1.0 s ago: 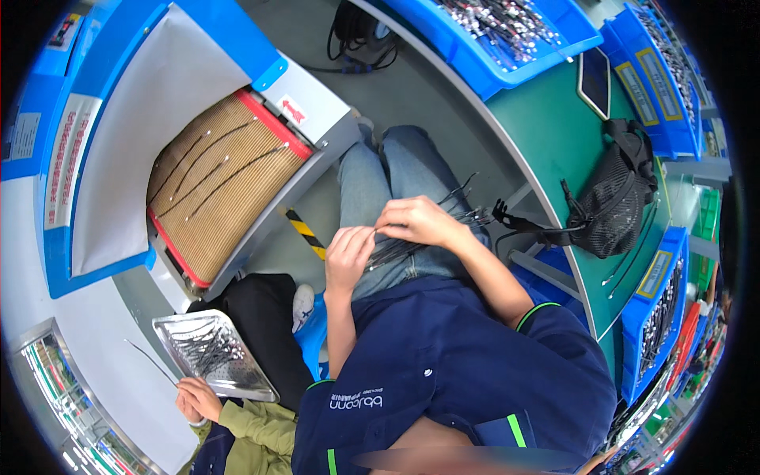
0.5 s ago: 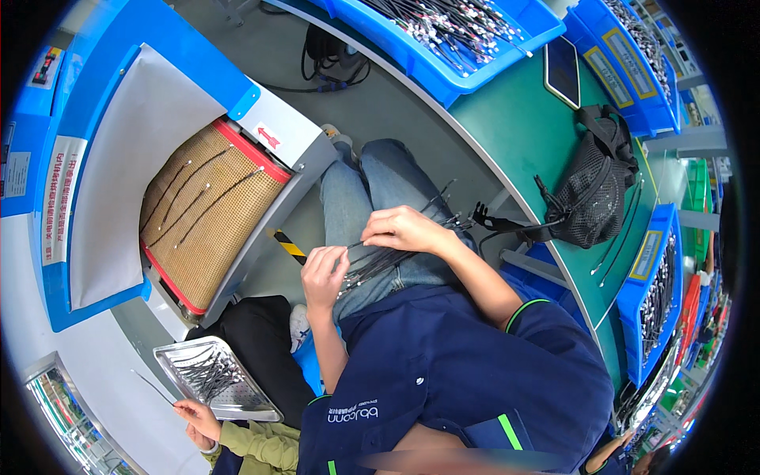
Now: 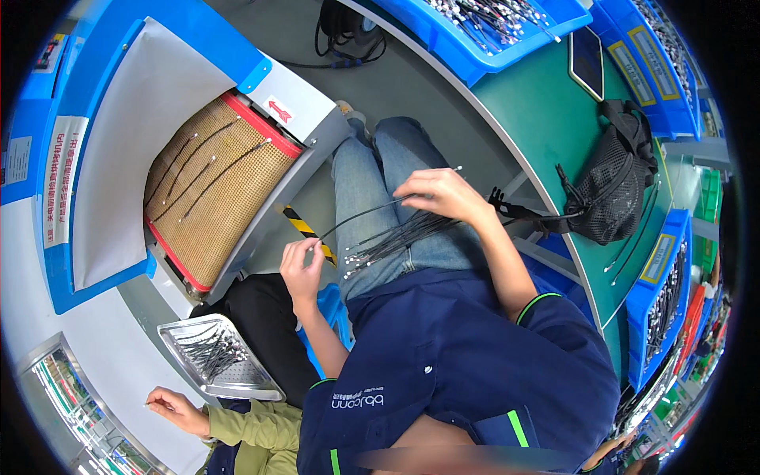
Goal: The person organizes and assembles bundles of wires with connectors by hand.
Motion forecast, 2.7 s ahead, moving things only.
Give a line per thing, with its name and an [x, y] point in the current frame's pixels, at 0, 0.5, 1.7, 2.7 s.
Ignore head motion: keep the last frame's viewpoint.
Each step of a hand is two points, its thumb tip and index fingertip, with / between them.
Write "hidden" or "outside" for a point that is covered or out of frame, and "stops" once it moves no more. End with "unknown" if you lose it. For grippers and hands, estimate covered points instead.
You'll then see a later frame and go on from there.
thin black wire with connectors: [385, 204] [369, 211] [351, 220] [201, 209]
left hand: [318, 243]/[315, 240] [306, 248]/[302, 246] [280, 259]/[277, 256] [173, 262]/[170, 260]
right hand: [408, 202]/[403, 193] [406, 196]/[409, 190] [408, 199]/[410, 193] [254, 205]/[251, 199]

